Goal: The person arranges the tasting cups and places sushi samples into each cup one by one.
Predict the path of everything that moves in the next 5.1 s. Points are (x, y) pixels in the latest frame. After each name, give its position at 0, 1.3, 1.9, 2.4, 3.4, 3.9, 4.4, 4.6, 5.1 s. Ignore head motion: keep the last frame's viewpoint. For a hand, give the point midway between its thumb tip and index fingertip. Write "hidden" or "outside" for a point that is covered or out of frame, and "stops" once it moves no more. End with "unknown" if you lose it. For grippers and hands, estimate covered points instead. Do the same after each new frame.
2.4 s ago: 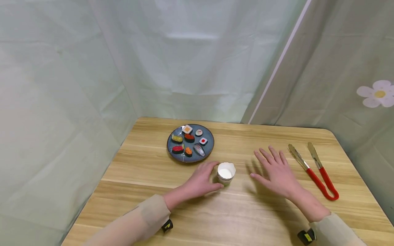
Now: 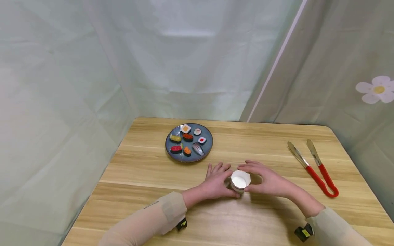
green paper cup: (240, 180) (241, 180) (241, 180) (241, 179) (240, 178) (241, 177) (241, 176) (243, 172) (267, 141)
right hand: (235, 179) (237, 173) (242, 174) (243, 173) (238, 174) (237, 177) (236, 177) (239, 172) (263, 141)

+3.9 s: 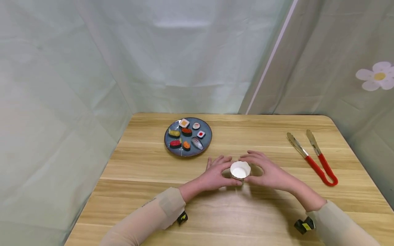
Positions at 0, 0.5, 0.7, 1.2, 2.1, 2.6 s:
green paper cup: (240, 170) (240, 169) (242, 165) (266, 133) (269, 127) (268, 126)
right hand: (236, 170) (235, 170) (238, 166) (262, 134) (265, 125) (264, 125)

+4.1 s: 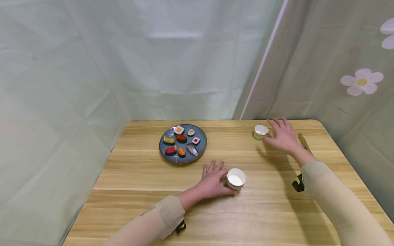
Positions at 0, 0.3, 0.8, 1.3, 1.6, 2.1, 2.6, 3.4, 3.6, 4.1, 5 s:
right hand: (259, 129) (255, 131) (249, 136) (235, 157) (229, 173) (230, 178) stops

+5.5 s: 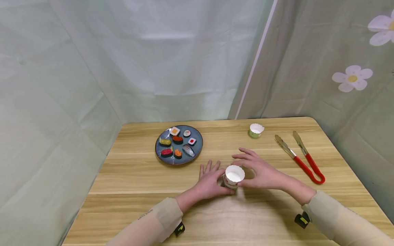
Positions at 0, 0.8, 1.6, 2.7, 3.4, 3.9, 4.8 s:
right hand: (228, 175) (226, 177) (226, 177) (226, 173) (225, 173) (226, 168) (224, 173)

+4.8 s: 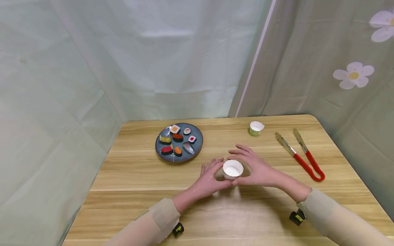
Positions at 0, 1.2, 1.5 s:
white patterned paper cup: (233, 169) (248, 135) (249, 123)
right hand: (224, 171) (242, 137) (243, 125)

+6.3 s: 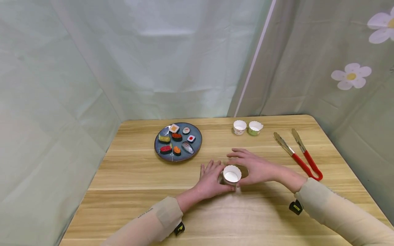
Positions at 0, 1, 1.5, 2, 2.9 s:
white patterned paper cup: (232, 174) (233, 173) (235, 167) (239, 151) (234, 121)
right hand: (225, 175) (226, 175) (228, 168) (232, 152) (228, 121)

